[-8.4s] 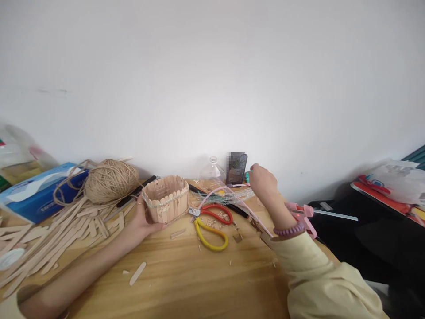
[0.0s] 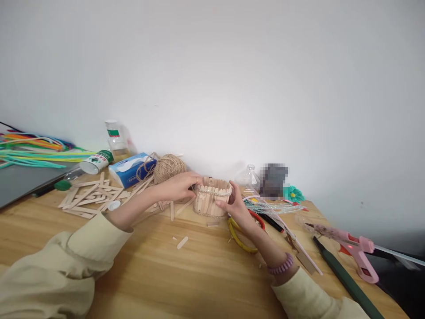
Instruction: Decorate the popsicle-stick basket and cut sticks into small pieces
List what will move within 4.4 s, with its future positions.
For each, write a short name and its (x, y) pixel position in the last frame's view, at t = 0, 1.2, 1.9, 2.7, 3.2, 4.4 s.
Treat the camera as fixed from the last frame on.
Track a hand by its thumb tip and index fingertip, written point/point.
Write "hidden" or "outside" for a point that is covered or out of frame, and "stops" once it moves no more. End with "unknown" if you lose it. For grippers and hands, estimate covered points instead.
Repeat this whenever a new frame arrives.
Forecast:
popsicle-stick basket: (212, 198) (205, 189) (216, 184) (215, 187) (215, 187) (207, 190)
red and yellow scissors: (244, 228) (238, 222) (251, 221) (274, 215) (262, 221) (262, 223)
left hand: (196, 194)/(201, 191) (194, 187)/(195, 186) (205, 182)/(214, 181) (194, 197)/(194, 191) (189, 190)/(186, 196) (195, 184)/(191, 181)
right hand: (217, 199)/(228, 179) (252, 236)/(242, 220) (257, 233)/(256, 227) (258, 222)/(261, 215) (252, 225)/(256, 222) (250, 224)/(254, 222)

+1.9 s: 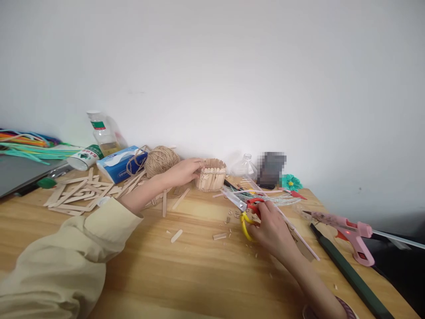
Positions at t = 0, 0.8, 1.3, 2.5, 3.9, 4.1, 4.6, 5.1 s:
popsicle-stick basket: (211, 175) (210, 178) (210, 178) (200, 181) (192, 197) (192, 191) (197, 179) (211, 184)
red and yellow scissors: (247, 211) (270, 204) (259, 211) (259, 212) (257, 213) stops
left hand: (199, 173)/(208, 172) (188, 189)/(189, 184) (182, 182)/(180, 189) (187, 176)/(182, 172) (188, 178)/(175, 178) (187, 174)/(175, 176) (183, 171)/(184, 173) (190, 181)/(209, 173)
right hand: (253, 222)/(252, 217) (254, 211)/(257, 204) (248, 215)/(252, 211) (245, 214)/(250, 211) (247, 215)/(248, 211) stops

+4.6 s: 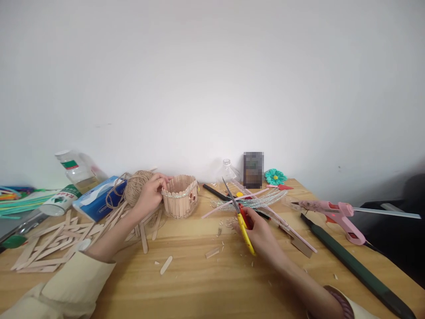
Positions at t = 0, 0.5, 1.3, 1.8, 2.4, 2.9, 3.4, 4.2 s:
popsicle-stick basket: (180, 197) (195, 198) (201, 202) (201, 201) (187, 198) stops
red and yellow scissors: (241, 219) (240, 219) (238, 218) (236, 206) (237, 206) (238, 210) stops
left hand: (164, 192)/(165, 193) (172, 200)/(189, 188) (178, 190)/(182, 184) (200, 219)/(186, 182) (180, 200)/(177, 187) (182, 213)/(175, 188) (183, 213)/(175, 186) (152, 259)/(155, 261)
right hand: (235, 224)/(236, 219) (234, 225)/(235, 218) (226, 222)/(233, 216) (236, 215)/(239, 205) (240, 213)/(241, 204) (222, 213)/(213, 208) (221, 204)/(217, 206) (216, 235)/(213, 240)

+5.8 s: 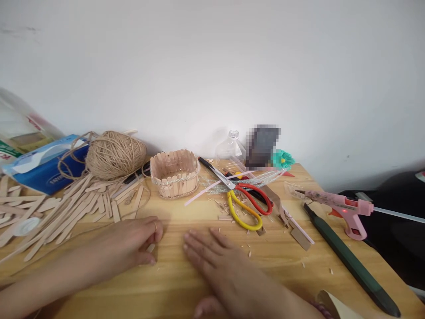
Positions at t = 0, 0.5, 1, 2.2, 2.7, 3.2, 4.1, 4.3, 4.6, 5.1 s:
red and yellow scissors: (242, 196) (242, 196) (239, 193) (331, 190) (333, 192) (261, 220) (225, 207) (226, 206) (231, 205) (231, 205)
short popsicle stick: (151, 247) (148, 252) (143, 259) stops
tiny wooden stick piece: hidden hidden hidden hidden (241, 196) (212, 206) (195, 212) stops
left hand: (148, 254)/(150, 250) (145, 250)/(148, 251) outside (229, 202)/(232, 207) (234, 200)/(238, 203) (214, 204)/(210, 202) (194, 212)/(195, 209) (195, 214)/(197, 210) (198, 216)/(198, 211) (197, 218)/(193, 213)
right hand: (193, 316)/(185, 243) (211, 318)/(192, 266) (249, 211)/(245, 199) (308, 194)/(303, 202) (306, 196)/(308, 204) (250, 231)/(248, 229) (188, 218)/(207, 209) (192, 217)/(210, 209) (197, 217)/(212, 206) (197, 220)/(209, 211)

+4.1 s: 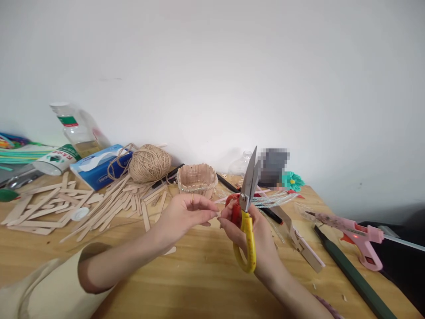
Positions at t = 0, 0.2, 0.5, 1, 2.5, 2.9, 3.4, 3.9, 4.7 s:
tiny wooden stick piece: (218, 214) (219, 217) (221, 218) (219, 216) (221, 224) stops
left hand: (218, 215)/(217, 213) (218, 217)/(218, 214) (220, 218)/(220, 215) (219, 220)/(215, 216) (222, 226)/(221, 222) (225, 227)/(226, 221) (221, 217)/(225, 220) (218, 217)/(223, 217) (222, 221)/(219, 223)
right hand: (215, 218)/(228, 214) (217, 218)/(230, 214) (220, 219)/(231, 212) (220, 222)/(228, 216) (219, 228)/(228, 220) (219, 226)/(230, 219) (220, 224)/(229, 215) (221, 226)/(229, 219) (217, 224)/(230, 219)

